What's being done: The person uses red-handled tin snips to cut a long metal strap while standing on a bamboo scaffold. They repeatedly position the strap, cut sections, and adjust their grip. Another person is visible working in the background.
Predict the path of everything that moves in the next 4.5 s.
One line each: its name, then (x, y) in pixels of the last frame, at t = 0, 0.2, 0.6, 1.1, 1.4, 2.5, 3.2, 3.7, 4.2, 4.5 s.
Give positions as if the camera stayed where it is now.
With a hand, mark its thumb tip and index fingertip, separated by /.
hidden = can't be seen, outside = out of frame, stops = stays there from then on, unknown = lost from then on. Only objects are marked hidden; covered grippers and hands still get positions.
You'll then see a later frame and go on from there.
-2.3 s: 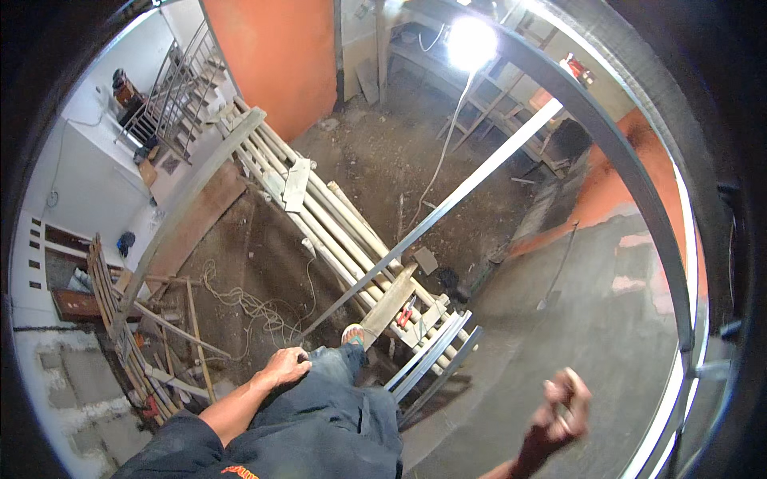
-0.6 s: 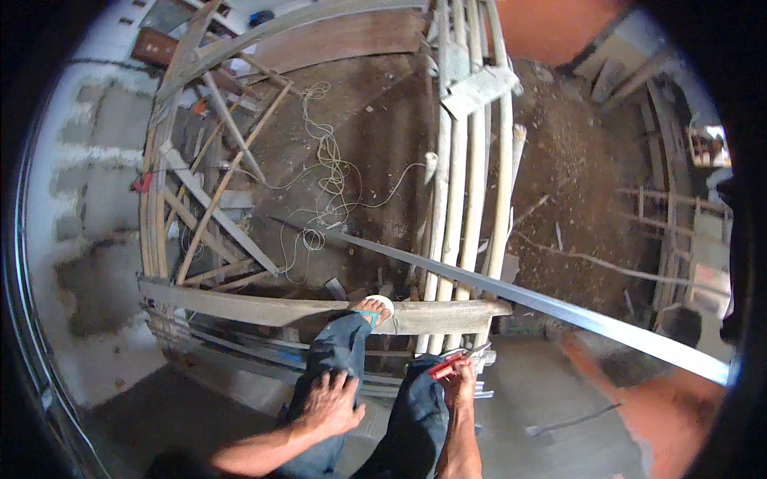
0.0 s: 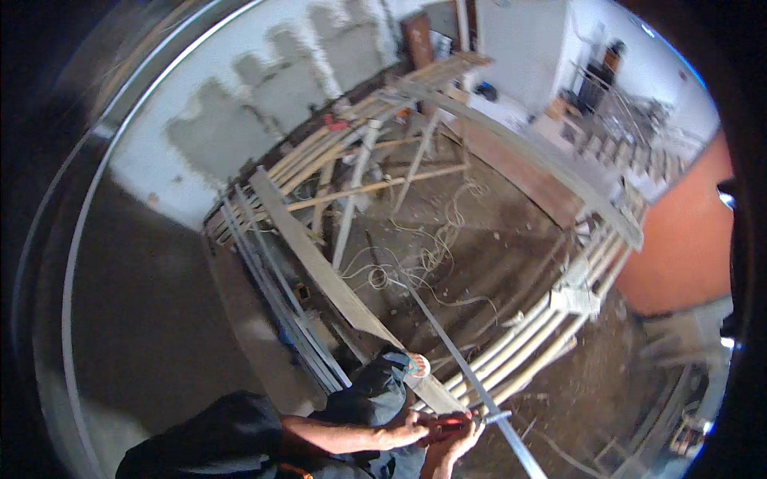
red-handled tin snips: (463, 422) (473, 434) hidden hidden hidden hidden (459, 392) (476, 405) (492, 407) (550, 433)
left hand: (439, 432)/(439, 431) (447, 448)/(449, 443) (476, 463)/(481, 446) (451, 434)/(459, 421) (426, 415)/(430, 395) (412, 369)/(417, 350) (457, 414)/(462, 381) (480, 435)/(486, 395) (457, 443)/(469, 397) (399, 396)/(394, 364)
right hand: (468, 416)/(468, 414) (487, 428)/(479, 418) (534, 433)/(522, 426) (537, 362)/(517, 398) (538, 370)/(499, 391) (458, 299)/(440, 314) (458, 387)/(457, 375) (464, 399)/(463, 388) (486, 408)/(474, 405) (534, 426)/(532, 429)

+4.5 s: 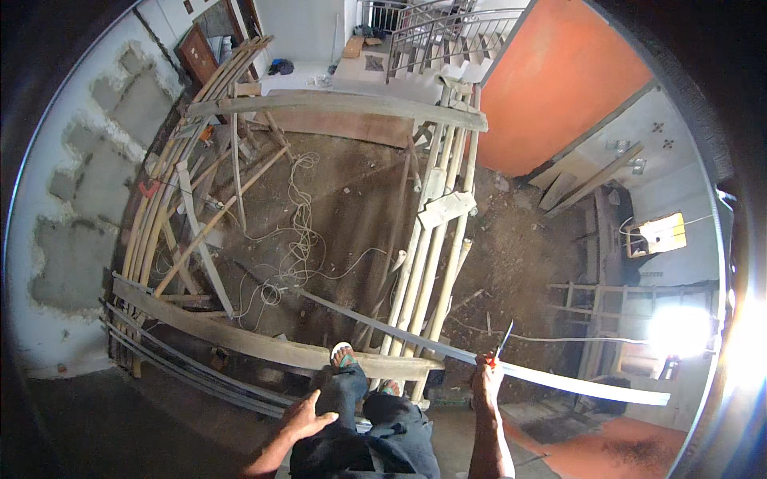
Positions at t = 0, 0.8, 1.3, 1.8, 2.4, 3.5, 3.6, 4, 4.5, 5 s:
red-handled tin snips: (496, 354) (483, 371) (475, 361) (467, 352) hidden hidden hidden hidden hidden hidden
long grey metal channel: (199, 368) (199, 368) (199, 368) (199, 368) (199, 368) (217, 384) (216, 382) (201, 341) (214, 319) (224, 337)
long shiny metal channel: (434, 346) (424, 342) (389, 323) (436, 331) (393, 281) (332, 285) stops
left hand: (339, 416)/(316, 390) (339, 349)/(329, 335) (335, 333)/(322, 323) (316, 337)/(307, 327) (299, 377)/(295, 376) (315, 413)/(316, 418) (305, 413)/(306, 416) (267, 383)/(264, 391) (263, 364)/(271, 369) (304, 400)/(306, 401)
right hand: (477, 357)/(477, 361) (503, 365)/(495, 362) (517, 356)/(514, 351) (483, 349)/(478, 346) (483, 296)/(485, 295) (386, 313)/(395, 304) (386, 313)/(393, 304) (387, 314)/(393, 308) (409, 321)/(414, 318) (413, 318)/(417, 313)

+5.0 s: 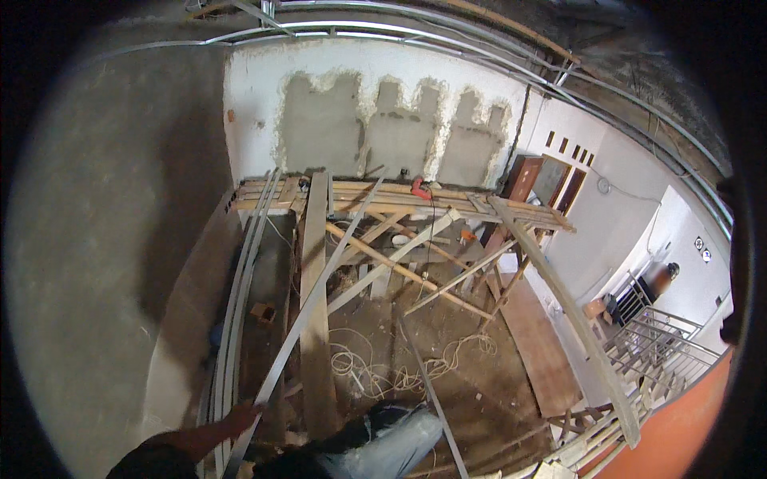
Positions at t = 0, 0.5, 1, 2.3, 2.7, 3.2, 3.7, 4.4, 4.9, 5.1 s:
long grey metal channel: (312, 299) (399, 328) (474, 403) (536, 452) (524, 448) (496, 427) (474, 400) (466, 395) stops
left hand: (268, 410)/(264, 412) (392, 337)/(397, 348) (453, 420)/(452, 427) outside outside outside outside outside stops

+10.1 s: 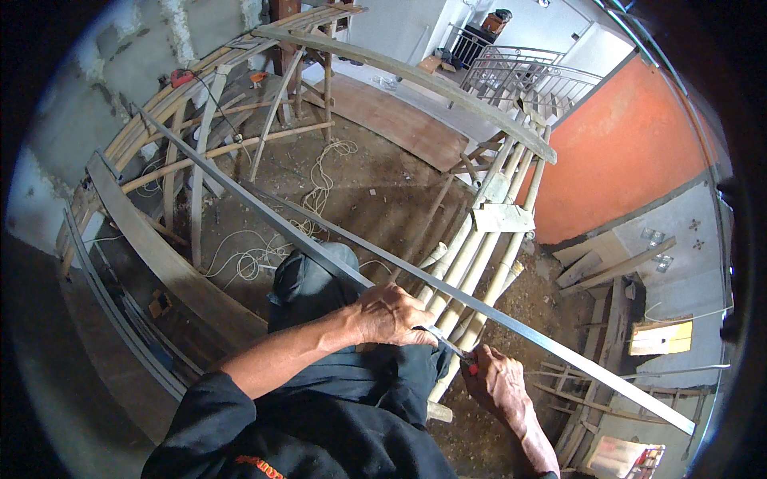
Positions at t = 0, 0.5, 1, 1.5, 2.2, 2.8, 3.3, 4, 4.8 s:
red-handled tin snips: (467, 362) (468, 361) (468, 360) (468, 359) (468, 360) (469, 359) (475, 377) (470, 360) (471, 362)
left hand: (434, 346)/(427, 320) (426, 347)/(427, 321) (423, 344)/(427, 319) (423, 344)/(429, 320) (423, 345)/(430, 320) (415, 331)/(434, 314) (421, 339)/(430, 320) stops
right hand: (468, 365)/(479, 360) (469, 365)/(479, 360) (469, 365)/(479, 359) (468, 364)/(479, 357) (467, 364)/(478, 358) (462, 364)/(474, 361) (475, 383)/(482, 374) (469, 364)/(480, 361) (467, 367)/(478, 365)

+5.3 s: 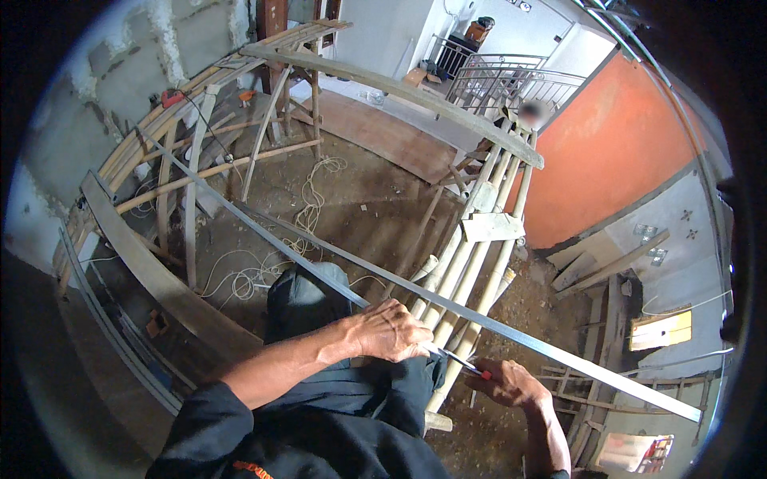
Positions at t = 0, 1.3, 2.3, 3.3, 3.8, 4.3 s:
red-handled tin snips: (477, 371) (471, 383) (471, 382) (472, 382) (471, 382) (463, 384)
long grey metal channel: (276, 242) (278, 247) (277, 247) (277, 248) (276, 249) (288, 254)

